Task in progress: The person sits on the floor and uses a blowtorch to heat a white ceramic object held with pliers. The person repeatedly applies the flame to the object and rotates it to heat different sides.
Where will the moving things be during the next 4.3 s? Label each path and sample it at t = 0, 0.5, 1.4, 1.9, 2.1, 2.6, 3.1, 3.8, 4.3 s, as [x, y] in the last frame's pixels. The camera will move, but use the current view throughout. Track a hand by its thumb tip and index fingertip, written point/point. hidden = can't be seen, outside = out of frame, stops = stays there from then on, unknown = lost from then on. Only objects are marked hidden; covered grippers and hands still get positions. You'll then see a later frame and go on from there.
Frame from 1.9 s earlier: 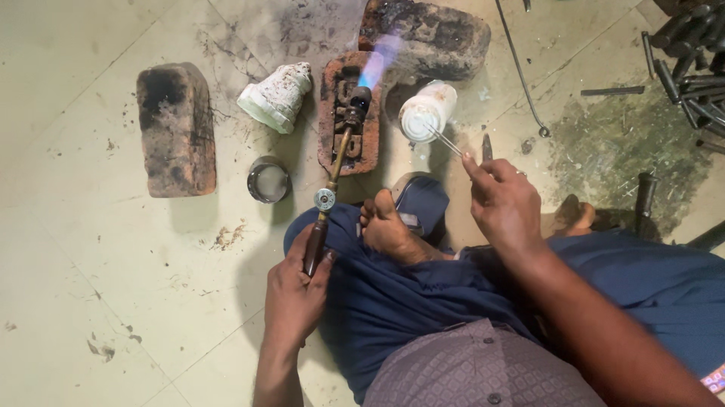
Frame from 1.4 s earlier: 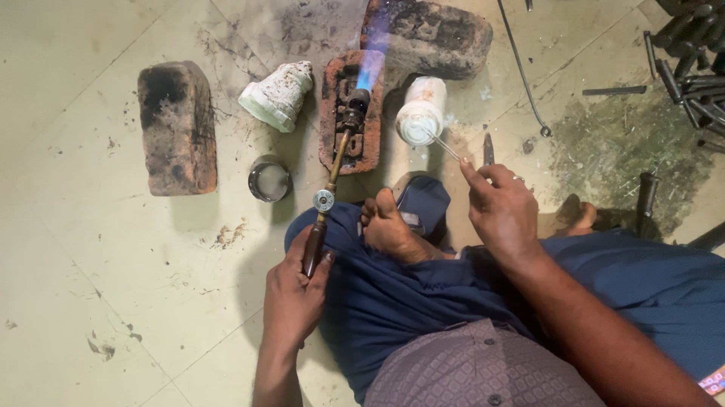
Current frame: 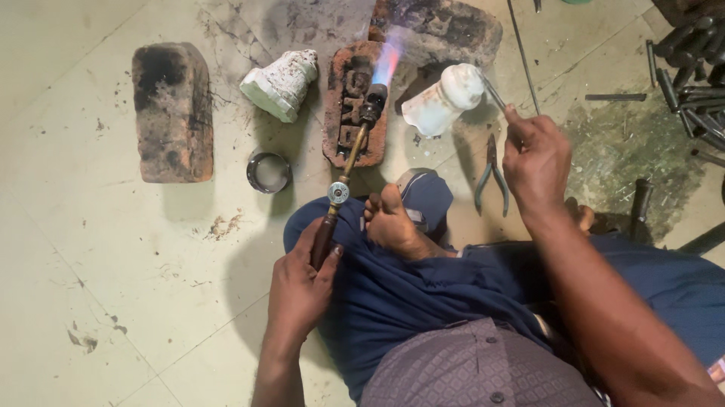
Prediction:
brass blowtorch with dark handle: [346, 175] [338, 176] [369, 164] [360, 169] [355, 168] [346, 162] [351, 160] [338, 156] [336, 155]
white ceramic mold with smooth cylindrical neck: [443, 99] [446, 102] [462, 97] [439, 90] [434, 83] [433, 88] [433, 88] [430, 79] [426, 79]
long metal tweezers: [496, 97] [471, 75] [513, 126] [444, 102] [425, 97] [495, 140] [475, 125] [438, 116] [431, 121]
left hand: [336, 248]/[323, 220] [330, 249]/[317, 221] [357, 235]/[346, 206] [350, 242]/[338, 214] [345, 243]/[332, 214] [340, 238]/[325, 208] [344, 238]/[327, 209] [335, 228]/[319, 203] [333, 226]/[319, 202]
right hand: [513, 134]/[506, 109] [489, 110]/[482, 91] [533, 153]/[529, 128] [461, 149]/[456, 116] [449, 139]/[439, 106] [508, 158]/[502, 153] [485, 134]/[477, 130] [439, 139]/[438, 130] [434, 139]/[440, 129]

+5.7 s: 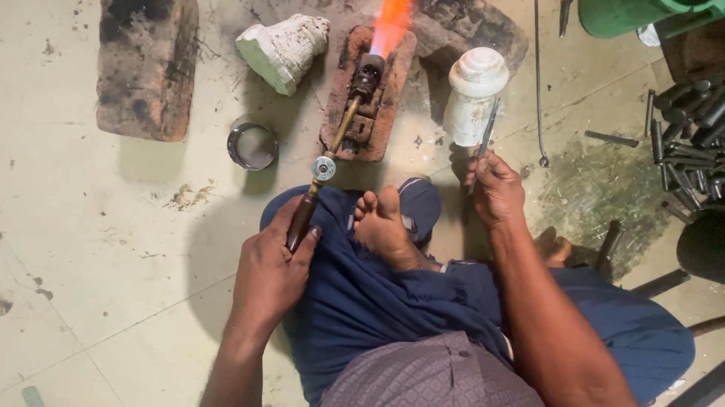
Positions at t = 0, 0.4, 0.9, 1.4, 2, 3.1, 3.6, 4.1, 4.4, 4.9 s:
white ceramic mold with smooth cylindrical neck: [475, 96] [473, 96] [495, 79] [496, 78] [490, 81] [487, 87] [482, 62] [449, 60] [446, 67] [437, 86]
long metal tweezers: [487, 136] [488, 135] [506, 128] [508, 126] [504, 129] [502, 131] [494, 110] [438, 105] [435, 113] [430, 128]
right hand: [478, 162]/[475, 153] [481, 162]/[478, 156] [495, 159]/[493, 147] [500, 160]/[497, 148] [502, 163]/[498, 150] [500, 167]/[496, 155] [496, 139]/[494, 128] [455, 144]/[457, 124] [446, 141]/[454, 131] [438, 153]/[448, 144]

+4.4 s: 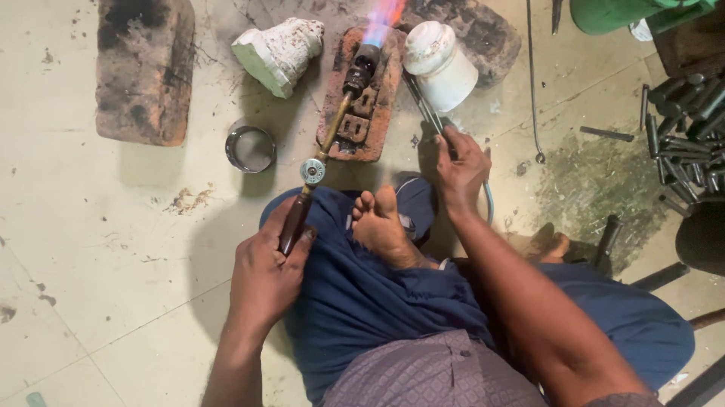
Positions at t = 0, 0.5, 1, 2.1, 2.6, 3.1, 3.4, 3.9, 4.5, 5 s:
brass blowtorch with dark handle: [323, 155] [336, 154] [342, 167] [441, 224] [407, 225] [396, 220] [391, 220] [382, 226] [348, 220] [353, 220]
white ceramic mold with smooth cylindrical neck: [439, 66] [432, 84] [432, 84] [432, 84] [432, 84] [433, 91] [438, 89] [439, 74] [435, 83] [449, 90]
long metal tweezers: [429, 111] [424, 126] [450, 162] [495, 176] [497, 167] [487, 159] [487, 146] [474, 138] [471, 155] [501, 166]
left hand: [310, 231]/[296, 199] [322, 232]/[309, 200] [327, 250]/[313, 214] [411, 307]/[396, 268] [387, 314]/[367, 276] [376, 309]/[356, 271] [373, 309]/[352, 272] [365, 315]/[344, 279] [346, 311]/[319, 275] [351, 310]/[324, 274]
right hand: [440, 139]/[448, 129] [433, 151]/[443, 141] [461, 190]/[461, 183] [500, 197]/[495, 194] [501, 187]/[502, 178] [489, 183]/[489, 168] [489, 176]/[487, 164] [481, 171]/[486, 161] [481, 191]/[482, 187] [507, 193]/[511, 186]

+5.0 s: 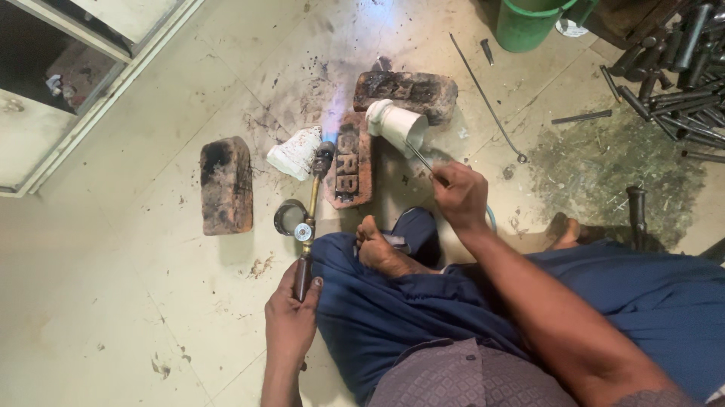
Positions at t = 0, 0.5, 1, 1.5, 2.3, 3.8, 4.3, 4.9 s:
brass blowtorch with dark handle: [309, 219] [311, 221] [321, 222] [335, 205] [347, 235] [343, 247] [317, 239] [332, 235]
long metal tweezers: [421, 159] [425, 176] [419, 184] [436, 204] [430, 214] [367, 235] stops
left hand: [318, 280]/[302, 261] [319, 281]/[303, 263] [325, 282]/[311, 263] [331, 263]/[324, 241] [347, 294]/[326, 263] [348, 305]/[323, 277] [333, 302]/[308, 273] [341, 299]/[322, 270]
right hand: [432, 176]/[433, 171] [436, 186]/[434, 181] [426, 196]/[430, 188] [449, 228]/[457, 221] [438, 237]/[443, 224] [351, 276]/[336, 243] [312, 268]/[307, 238] [318, 256]/[321, 239]

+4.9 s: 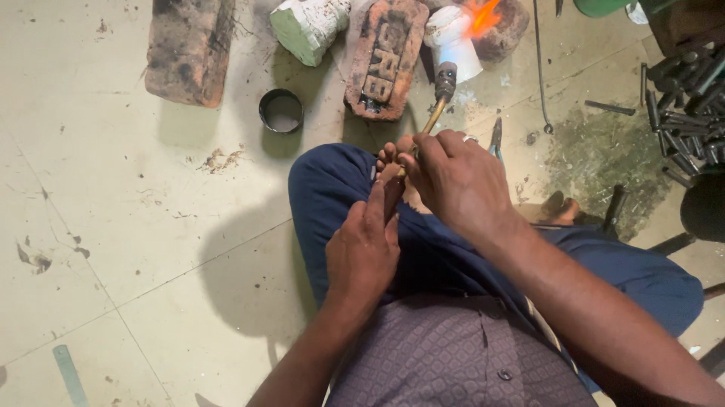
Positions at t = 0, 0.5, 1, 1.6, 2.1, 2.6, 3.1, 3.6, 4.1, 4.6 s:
brass blowtorch with dark handle: [421, 140] [413, 139] [425, 128] [436, 123] [402, 113] [399, 112] [394, 113] [394, 110] [385, 113] [377, 114]
white ceramic mold with smooth cylindrical neck: [452, 43] [452, 43] [452, 43] [452, 43] [452, 43] [455, 45] [456, 44] [456, 45] [460, 56] [462, 52]
long metal tweezers: [469, 154] [469, 154] [469, 154] [493, 131] [533, 74] [515, 73] [512, 78] [512, 79] [511, 62] [504, 60]
left hand: [395, 220]/[378, 181] [393, 212]/[376, 173] [405, 198]/[389, 160] [414, 194]/[398, 163] [389, 185]/[371, 158] [384, 185]/[368, 158] [381, 183]/[364, 158] [381, 181]/[364, 154] [372, 186]/[355, 160] [365, 188]/[347, 161]
right hand: [405, 161]/[415, 142] [453, 156]/[465, 134] [495, 178]/[503, 168] [474, 165]/[480, 158] [505, 108]/[497, 117] [492, 106]/[487, 107] [492, 113]/[488, 113] [493, 111]/[488, 112] [492, 91]/[489, 91] [491, 89]/[489, 89]

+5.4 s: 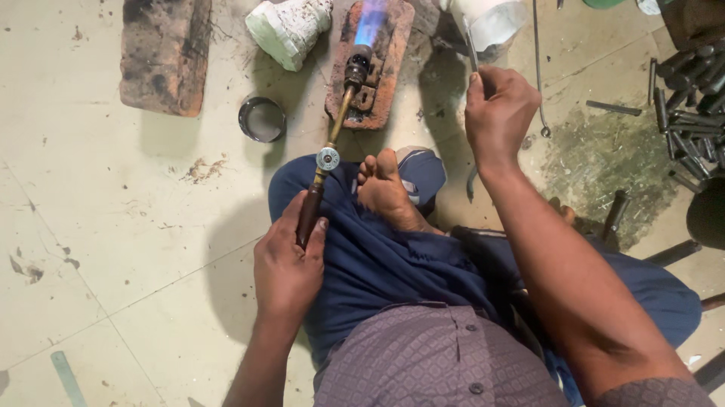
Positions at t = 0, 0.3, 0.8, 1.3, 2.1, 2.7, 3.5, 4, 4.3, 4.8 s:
brass blowtorch with dark handle: [332, 142] [329, 141] [327, 142] [326, 139] [331, 135] [333, 137] [332, 138] [358, 140] [411, 142] [396, 153]
white ceramic mold with smooth cylindrical neck: [487, 18] [481, 19] [464, 21] [452, 32] [453, 29] [477, 28] [438, 46] stops
long metal tweezers: [471, 52] [464, 53] [456, 68] [463, 86] [465, 84] [479, 69] [452, 103] [448, 134] [453, 159] [446, 172]
left hand: [321, 221]/[303, 193] [318, 218]/[300, 191] [316, 218]/[298, 192] [317, 215]/[299, 190] [321, 211]/[303, 187] [323, 212]/[306, 186] [322, 211]/[305, 187] [341, 216]/[326, 187] [379, 219]/[365, 185] [371, 231]/[351, 196]
right hand: [476, 74]/[480, 69] [471, 81]/[471, 74] [467, 94]/[464, 87] [482, 118]/[476, 97] [483, 112]/[477, 94] [481, 90]/[479, 90] [456, 120]/[455, 114] [456, 156]/[453, 151] [463, 184]/[466, 163] [456, 195]/[461, 183]

